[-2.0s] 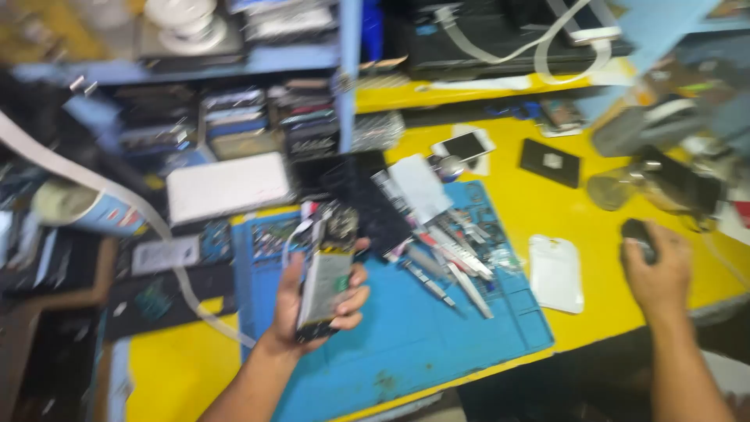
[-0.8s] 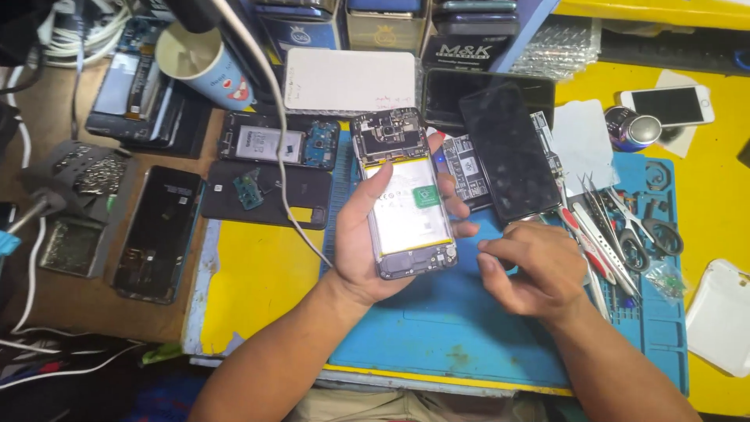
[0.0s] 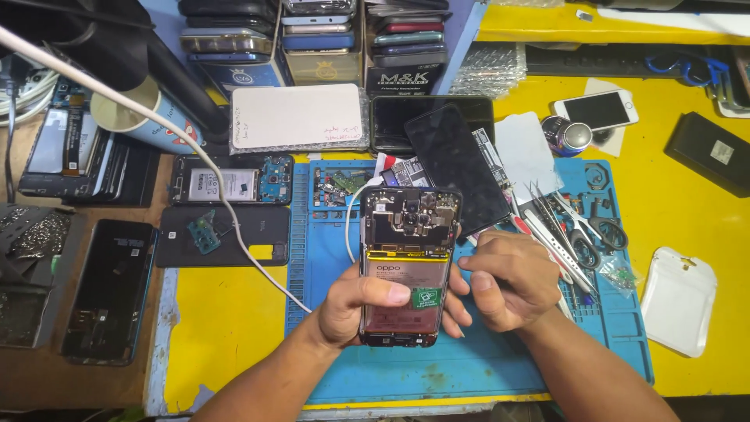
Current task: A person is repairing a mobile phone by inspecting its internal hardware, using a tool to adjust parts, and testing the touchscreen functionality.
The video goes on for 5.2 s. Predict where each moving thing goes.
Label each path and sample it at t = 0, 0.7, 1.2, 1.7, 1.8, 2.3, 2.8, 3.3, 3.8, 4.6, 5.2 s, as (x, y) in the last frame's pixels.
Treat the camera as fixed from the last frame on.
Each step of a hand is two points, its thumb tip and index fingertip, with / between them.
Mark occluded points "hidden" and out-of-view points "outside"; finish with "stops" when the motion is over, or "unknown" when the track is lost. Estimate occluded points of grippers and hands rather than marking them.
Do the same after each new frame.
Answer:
black Oppo smartphone with exposed battery: (405, 266) (419, 282) (420, 289) (423, 292) (427, 292) (444, 285) (447, 284) (456, 292) (456, 289) (449, 282) (431, 274)
left hand: (405, 305)/(457, 287) (416, 317)/(470, 305) (408, 319)/(467, 323) (413, 331)/(467, 307) (420, 338)/(468, 301) (439, 341)/(478, 286) (444, 338)/(476, 300) (458, 332)/(477, 254) (457, 330)/(478, 254) (456, 328)/(482, 258) (439, 318)/(462, 282)
right hand: (480, 275)/(460, 268) (487, 279)/(472, 277) (485, 283)/(476, 284) (502, 280)/(507, 260) (505, 277)/(523, 261) (486, 275)/(499, 262) (490, 270)/(502, 258) (500, 266)/(508, 256) (500, 259)/(510, 257) (506, 269)/(514, 266) (510, 281)/(515, 278)

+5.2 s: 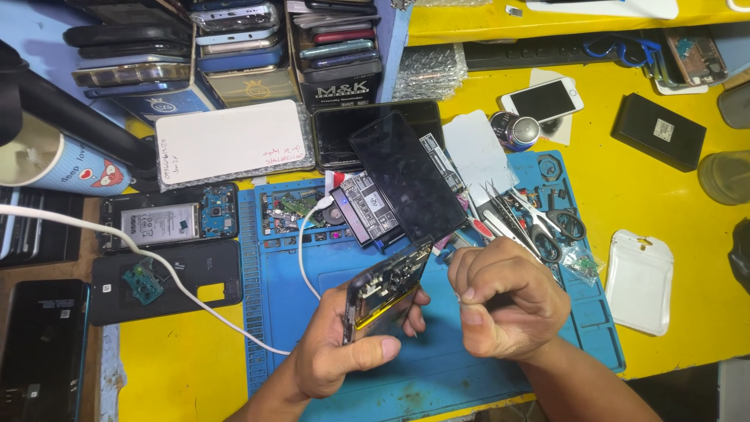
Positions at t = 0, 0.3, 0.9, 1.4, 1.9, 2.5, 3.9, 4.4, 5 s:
black Oppo smartphone with exposed battery: (386, 299) (371, 304) (358, 304) (358, 281) (382, 297) (340, 256) (353, 237) (342, 258) (341, 259)
left hand: (394, 348)/(420, 301) (377, 347)/(415, 298) (361, 347)/(404, 304) (358, 323)/(409, 285) (373, 317)/(397, 235) (340, 287)/(370, 240) (348, 269)/(334, 182) (301, 326)/(284, 213) (311, 311)/(302, 224)
right hand: (463, 299)/(470, 294) (490, 297)/(514, 279) (544, 345)/(558, 324) (587, 408)/(584, 385) outside/(651, 403) outside (375, 252)/(392, 240) (379, 264)/(394, 254) (378, 269)/(391, 249)

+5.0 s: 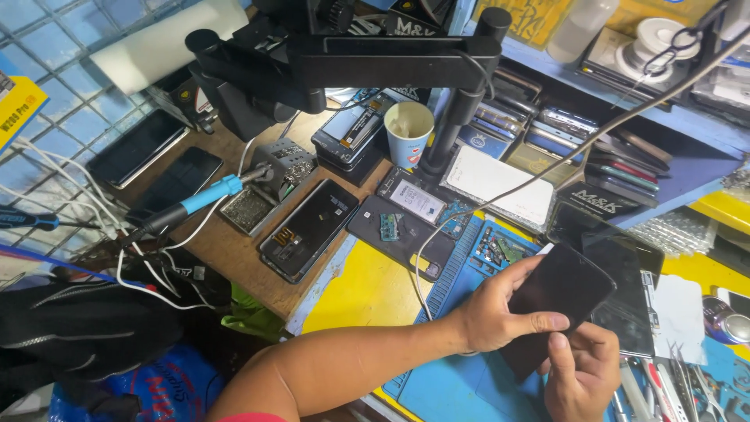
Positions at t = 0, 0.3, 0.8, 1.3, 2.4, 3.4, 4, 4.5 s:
black Oppo smartphone with exposed battery: (553, 307) (544, 297) (539, 301) (537, 298) (540, 299) (538, 295) (528, 301) (534, 305)
left hand: (561, 321)/(563, 266) (560, 306)/(558, 253) (553, 311)/(542, 252) (550, 311)/(543, 255) (550, 313)/(543, 256) (551, 307)/(541, 252) (539, 303)/(538, 257) (543, 315)/(545, 259)
right hand: (557, 336)/(572, 330) (543, 333)/(561, 318) (538, 335)/(553, 318) (538, 334)/(554, 321) (539, 335)/(556, 322) (541, 335)/(556, 318) (574, 322)/(551, 310) (552, 330)/(546, 328)

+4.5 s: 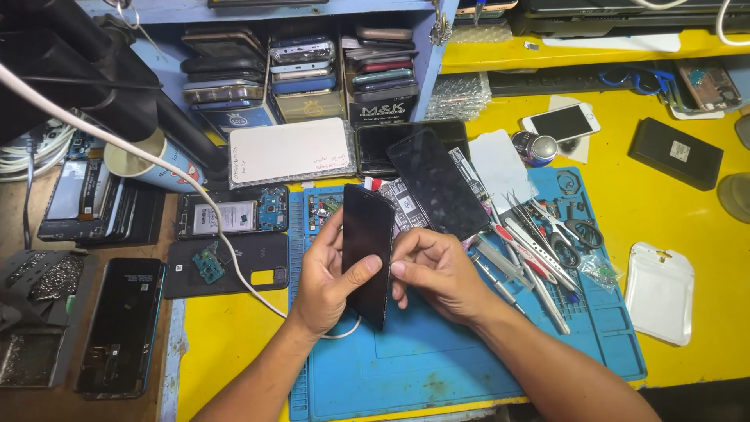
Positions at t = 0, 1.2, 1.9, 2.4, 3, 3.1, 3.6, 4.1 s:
black Oppo smartphone with exposed battery: (368, 254) (371, 244) (378, 235) (376, 236) (378, 234) (376, 234) (364, 226) (381, 220)
left hand: (377, 259)/(359, 201) (383, 255)/(357, 194) (400, 272)/(353, 185) (395, 270)/(348, 182) (391, 269)/(347, 183) (388, 265)/(345, 182) (363, 240)/(335, 181) (360, 252)/(348, 183)
right hand: (391, 268)/(390, 267) (398, 261)/(402, 261) (406, 255)/(407, 252) (404, 255)/(405, 253) (407, 254)/(408, 252) (407, 251)/(406, 248) (403, 238)/(368, 220) (386, 277)/(378, 216)

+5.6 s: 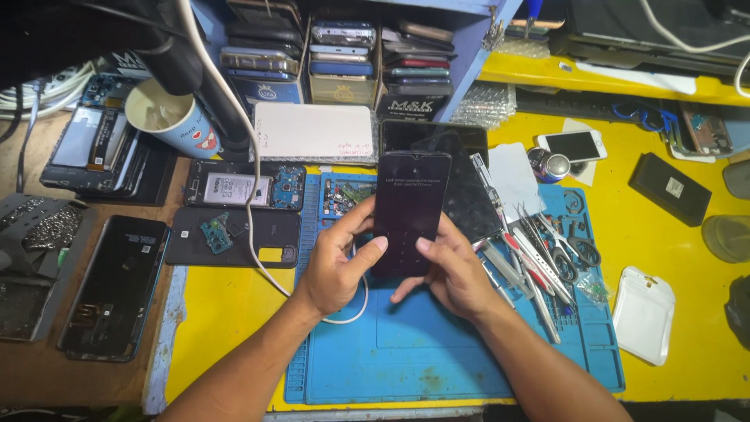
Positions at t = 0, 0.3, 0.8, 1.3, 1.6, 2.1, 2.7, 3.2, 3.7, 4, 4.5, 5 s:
left hand: (384, 240)/(389, 192) (384, 241)/(389, 192) (384, 246)/(388, 193) (382, 246)/(387, 194) (382, 246)/(388, 196) (379, 249)/(386, 198) (378, 251)/(386, 200) (375, 250)/(384, 200) (374, 252)/(385, 195) (378, 257)/(389, 192) stops
right hand: (420, 244)/(403, 209) (424, 241)/(403, 207) (412, 264)/(402, 208) (410, 263)/(399, 214) (409, 262)/(399, 214) (415, 250)/(397, 216) (414, 246)/(395, 220) (414, 275)/(393, 221) (409, 270)/(394, 217) (413, 269)/(397, 215) stops

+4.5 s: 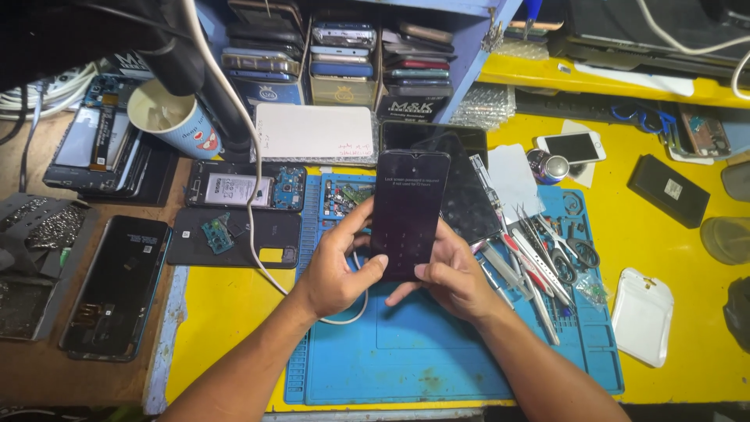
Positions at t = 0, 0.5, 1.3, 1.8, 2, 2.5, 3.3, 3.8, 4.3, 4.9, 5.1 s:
right hand: (415, 273)/(397, 217) (416, 274)/(397, 217) (416, 272)/(397, 216) (416, 273)/(397, 219) (414, 271)/(395, 216) (409, 267)/(394, 216) (404, 258)/(397, 218) (405, 266)/(395, 221) (404, 262)/(394, 223) (408, 248)/(396, 223) (408, 244)/(396, 227)

